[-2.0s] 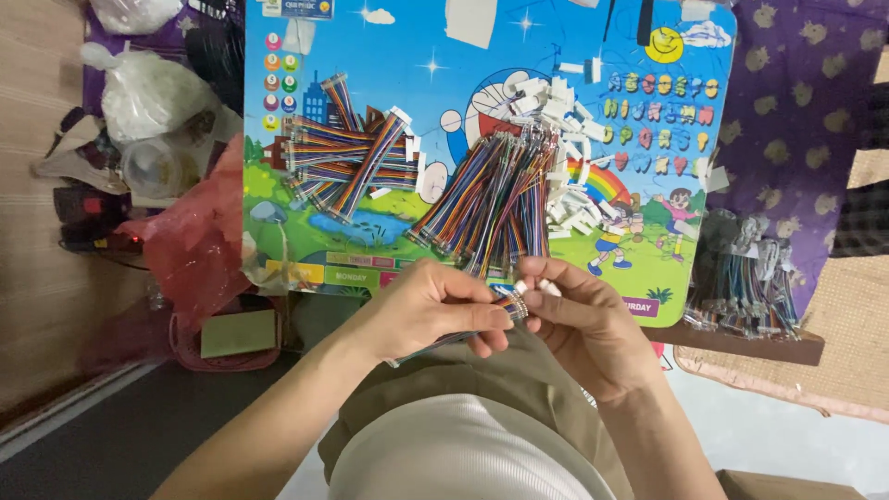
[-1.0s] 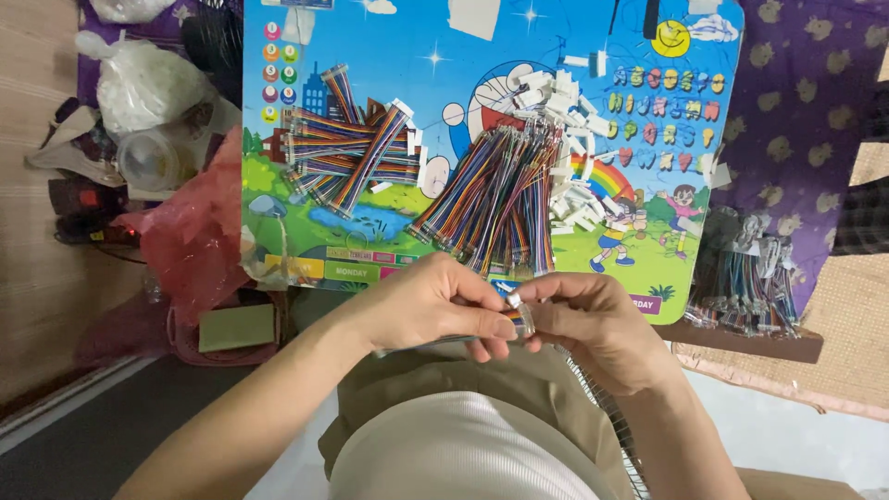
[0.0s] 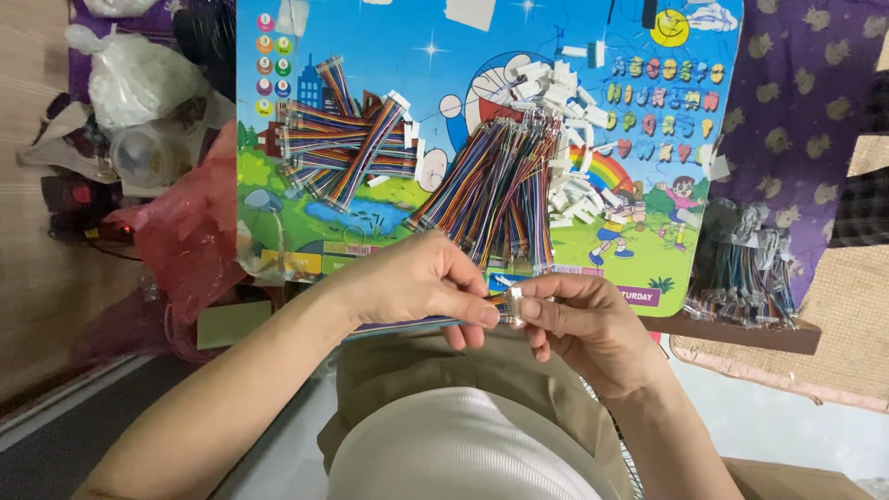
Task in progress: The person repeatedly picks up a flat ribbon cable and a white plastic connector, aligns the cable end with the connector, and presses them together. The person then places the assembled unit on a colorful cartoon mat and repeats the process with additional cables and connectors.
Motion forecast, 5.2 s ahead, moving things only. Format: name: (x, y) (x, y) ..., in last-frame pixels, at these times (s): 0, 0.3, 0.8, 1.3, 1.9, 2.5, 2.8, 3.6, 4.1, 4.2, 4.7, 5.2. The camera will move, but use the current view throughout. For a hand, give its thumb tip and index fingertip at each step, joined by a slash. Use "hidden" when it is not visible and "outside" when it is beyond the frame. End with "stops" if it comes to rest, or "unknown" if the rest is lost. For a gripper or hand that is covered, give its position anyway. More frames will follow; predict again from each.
rainbow ribbon cable: (428, 322) (426, 321) (426, 307) (422, 288) (412, 271) (360, 152) (369, 151) stops
white plastic connector: (517, 301) (519, 304) (512, 287) (504, 281) (492, 258) (400, 103) stops
rainbow ribbon cable: hidden hidden hidden hidden hidden hidden (462, 179) (493, 205) (472, 223) (468, 222) (487, 224) (485, 246)
left hand: (494, 321)/(491, 324) (493, 319)/(489, 323) (490, 303)/(486, 317) (477, 295)/(477, 316) (470, 272)/(461, 288) (404, 154)/(399, 135) (447, 230)/(434, 209) (487, 240)/(486, 246) (485, 213)/(493, 232) (473, 183)/(489, 189) (503, 258)/(516, 264) (494, 224)/(507, 239)
right hand: (526, 308)/(514, 298) (527, 309)/(517, 301) (511, 299)/(514, 295) (508, 295)/(508, 292) (499, 274)/(500, 269) (557, 253)/(548, 261) (524, 262)/(515, 277) (492, 267)/(477, 273) (472, 308)/(483, 322) (468, 315)/(474, 328) (480, 317)/(505, 342) (492, 336)/(502, 351)

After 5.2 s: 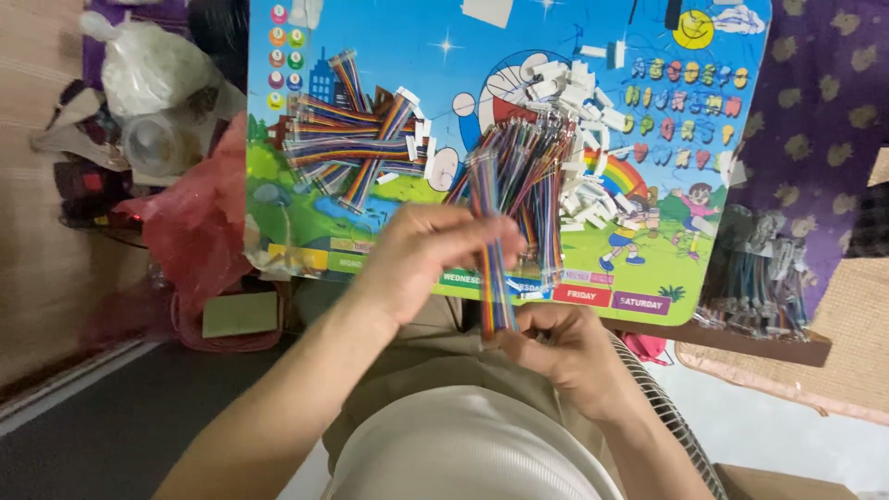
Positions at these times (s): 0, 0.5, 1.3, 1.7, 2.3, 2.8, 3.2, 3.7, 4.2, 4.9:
rainbow ribbon cable: (492, 247) (485, 310) (479, 322) (474, 322) (467, 324) (480, 320) (474, 323) (464, 321) (470, 295) (449, 312)
white plastic connector: hidden hidden hidden hidden hidden hidden hidden hidden (570, 302) (517, 291)
left hand: (501, 227)/(515, 242) (528, 268)/(512, 293) (540, 291)/(533, 313) (534, 294)/(528, 313) (524, 301)/(519, 314) (532, 296)/(526, 314) (529, 295)/(528, 309) (527, 292)/(524, 298) (521, 269)/(518, 280) (504, 300)/(503, 316)
right hand: (495, 339)/(504, 354) (547, 256)/(530, 260) (540, 257)/(526, 252) (539, 256)/(520, 251) (533, 252)/(529, 277) (534, 245)/(542, 293) (536, 248)/(538, 303) (541, 245)/(533, 305) (560, 229)/(534, 287) (521, 292)/(511, 284)

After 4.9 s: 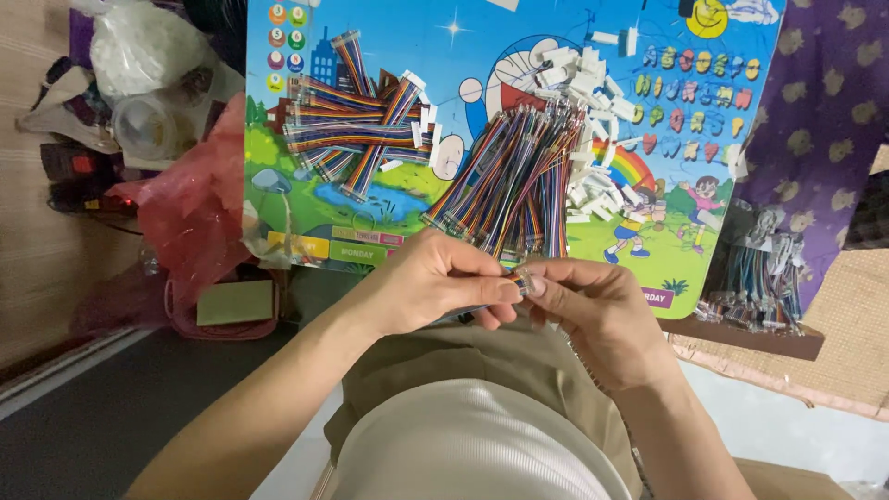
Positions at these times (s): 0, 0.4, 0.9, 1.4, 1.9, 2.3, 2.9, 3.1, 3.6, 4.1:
rainbow ribbon cable: (458, 306) (442, 303) (441, 296) (443, 293) (450, 290) (449, 289) (453, 277) (462, 270) (456, 270) (431, 256)
white plastic connector: (526, 285) (532, 280) (536, 284) (538, 285) (540, 280) (529, 284) (536, 266) (541, 262) (530, 265) (505, 242)
left hand: (516, 294)/(515, 310) (517, 297)/(512, 310) (513, 301)/(508, 311) (512, 301)/(509, 311) (513, 297)/(508, 310) (509, 297)/(504, 307) (510, 273)/(493, 304) (516, 272)/(496, 302) (497, 277)/(474, 291) (467, 253)/(467, 268)
right hand: (531, 285)/(521, 277) (541, 293)/(522, 280) (549, 299)/(531, 277) (549, 299)/(534, 280) (542, 291)/(534, 281) (526, 294)/(525, 290) (529, 282)/(527, 274) (535, 273)/(531, 267) (529, 277)/(523, 277) (512, 258)/(509, 253)

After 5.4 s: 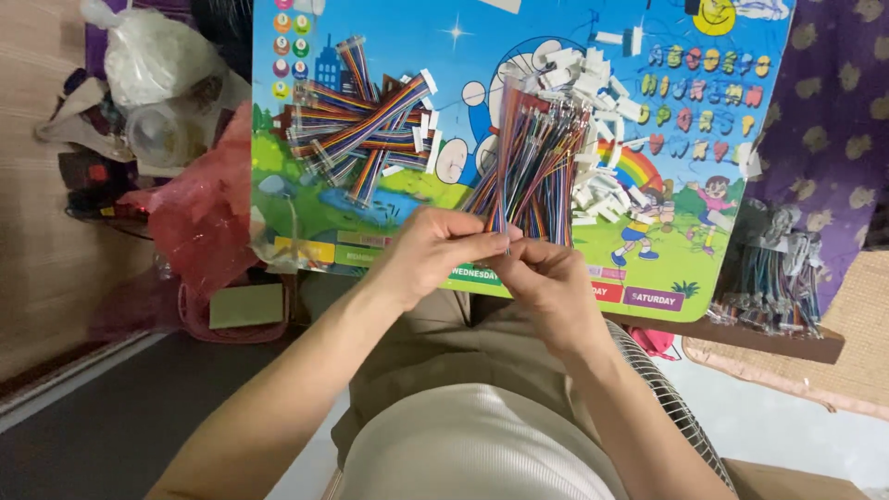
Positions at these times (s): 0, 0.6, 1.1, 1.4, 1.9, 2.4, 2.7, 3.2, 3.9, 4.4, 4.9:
rainbow ribbon cable: (508, 174) (495, 261) (499, 314) (494, 303) (483, 311) (473, 285) (475, 303) (469, 299) (443, 293) (517, 362) (445, 289)
left hand: (508, 239)/(502, 256) (536, 224)/(542, 242) (551, 279)/(553, 299) (548, 268)/(547, 290) (539, 277)/(537, 301) (523, 254)/(526, 273) (529, 284)/(526, 302) (525, 288)/(520, 305) (484, 284)/(481, 299) (589, 401)/(599, 396) (522, 289)/(510, 302)
right hand: (492, 256)/(500, 278) (569, 256)/(570, 296) (564, 221)/(565, 295) (556, 212)/(560, 298) (549, 222)/(561, 307) (569, 274)/(556, 234) (565, 277)/(541, 231) (523, 282)/(512, 262) (540, 269)/(506, 240) (511, 261)/(511, 254) (555, 281)/(538, 257)

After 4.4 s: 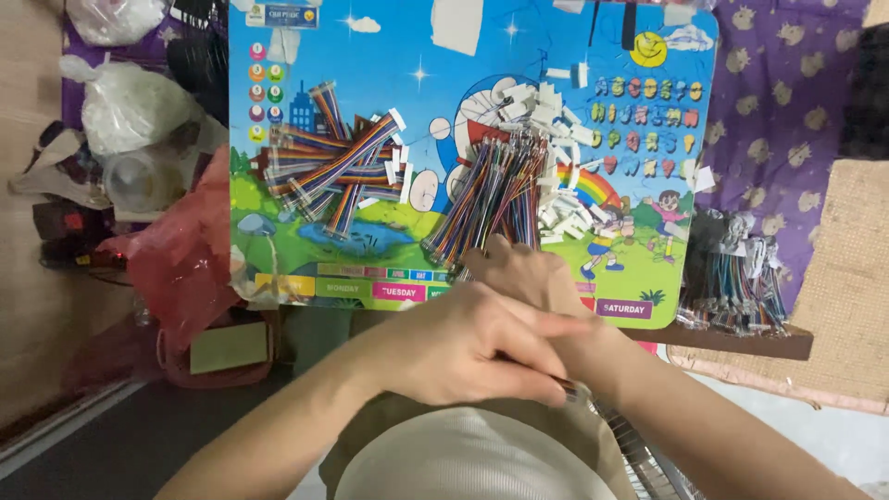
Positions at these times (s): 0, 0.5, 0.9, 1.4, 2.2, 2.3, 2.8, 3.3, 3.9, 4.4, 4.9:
rainbow ribbon cable: (486, 372) (418, 309) (420, 306) (414, 307) (409, 309) (409, 308) (411, 307) (411, 300) (415, 298) (415, 282) (407, 285)
white plastic connector: hidden (510, 279) (513, 279) (508, 281) (501, 286) (502, 285) (501, 284) (499, 286) (499, 281) (492, 265) (481, 265)
left hand: (554, 403)/(564, 398) (488, 304)/(478, 317) (492, 299)/(485, 313) (487, 305)/(477, 317) (479, 304)/(475, 318) (478, 301)/(473, 317) (475, 305)/(470, 316) (476, 300)/(478, 313) (480, 289)/(474, 314) (469, 277)/(459, 308) (461, 275)/(446, 296)
right hand: (485, 281)/(485, 273) (522, 295)/(504, 273) (524, 295)/(509, 269) (520, 295)/(508, 268) (517, 301)/(501, 274) (513, 299)/(496, 271) (508, 296)/(497, 278) (495, 302)/(492, 288) (495, 298)/(494, 283) (491, 280)/(492, 268) (482, 275)/(482, 266)

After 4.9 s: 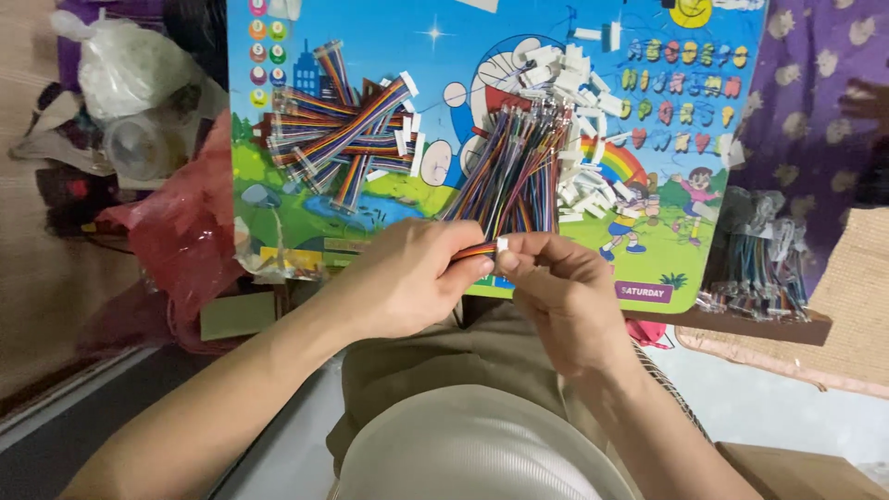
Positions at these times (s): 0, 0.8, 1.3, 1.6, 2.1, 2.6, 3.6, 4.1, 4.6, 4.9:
rainbow ribbon cable: (421, 267) (356, 126) stops
white plastic connector: (501, 249) (408, 77) stops
rainbow ribbon cable: hidden (474, 170) (473, 162) (479, 154) (446, 107) (507, 161) (503, 183) (468, 209) (481, 286) (474, 286)
handful of white plastic connectors: (594, 203) (590, 194) (590, 196) (590, 194) (606, 169) (640, 157) (560, 270) (552, 299) hidden hidden
left hand: (479, 258)/(463, 279) (464, 221)/(459, 196) (460, 211)/(452, 218) (445, 185)/(452, 193) (437, 190)/(439, 200) (491, 223)/(495, 237) (525, 213)/(529, 232) (452, 117)/(474, 117) (545, 250)/(517, 279) (530, 249)/(523, 269)
right hand: (501, 258)/(501, 248) (580, 178)/(589, 172) (576, 178)/(589, 179) (579, 177)/(587, 187) (584, 155)/(595, 178) (669, 124)/(653, 118) (509, 260)/(511, 270) (498, 292)/(501, 305) (537, 198)/(535, 247) (519, 212)/(512, 238)

